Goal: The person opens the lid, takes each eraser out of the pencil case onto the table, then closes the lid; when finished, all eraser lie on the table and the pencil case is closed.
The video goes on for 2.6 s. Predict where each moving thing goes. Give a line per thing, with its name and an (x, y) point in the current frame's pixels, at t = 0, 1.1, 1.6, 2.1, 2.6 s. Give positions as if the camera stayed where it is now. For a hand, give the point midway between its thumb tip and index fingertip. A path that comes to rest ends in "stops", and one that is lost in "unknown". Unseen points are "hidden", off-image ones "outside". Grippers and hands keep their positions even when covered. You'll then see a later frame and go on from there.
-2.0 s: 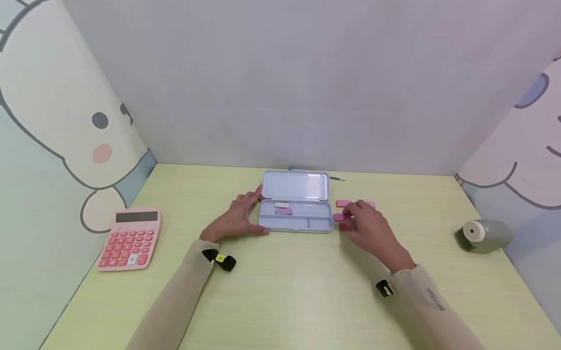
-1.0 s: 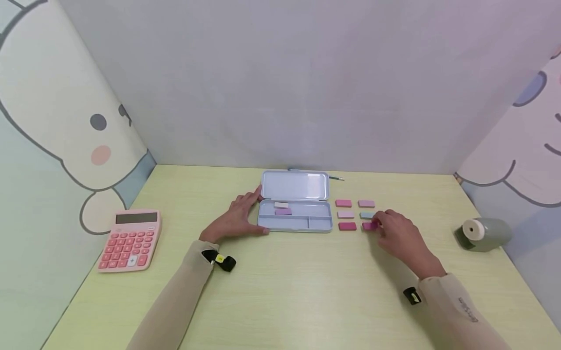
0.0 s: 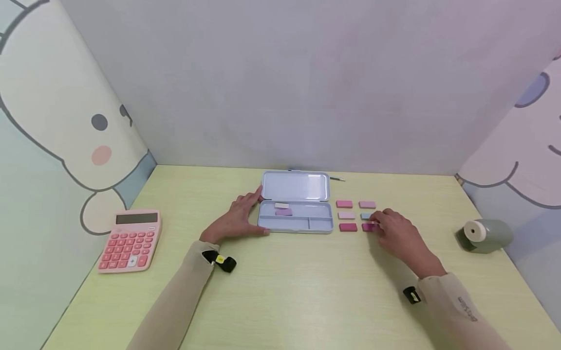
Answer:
right hand: (377, 230) (298, 210) (288, 211) stops

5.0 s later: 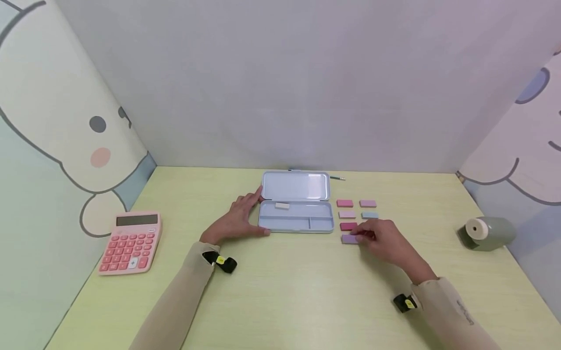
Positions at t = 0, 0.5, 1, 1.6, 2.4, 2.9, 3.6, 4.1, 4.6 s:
white eraser: (282, 206) (282, 206) (282, 206) (282, 206) (281, 205) (282, 208) (285, 206) (306, 205) (332, 214)
right hand: (358, 239) (354, 240) (346, 232) (304, 214) (286, 208) (284, 211) (290, 209) (310, 208) (338, 219)

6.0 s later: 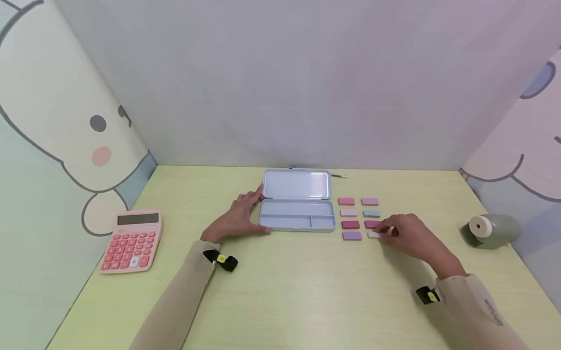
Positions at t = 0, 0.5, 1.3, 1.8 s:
right hand: (382, 239) (373, 223) (338, 183) (329, 176)

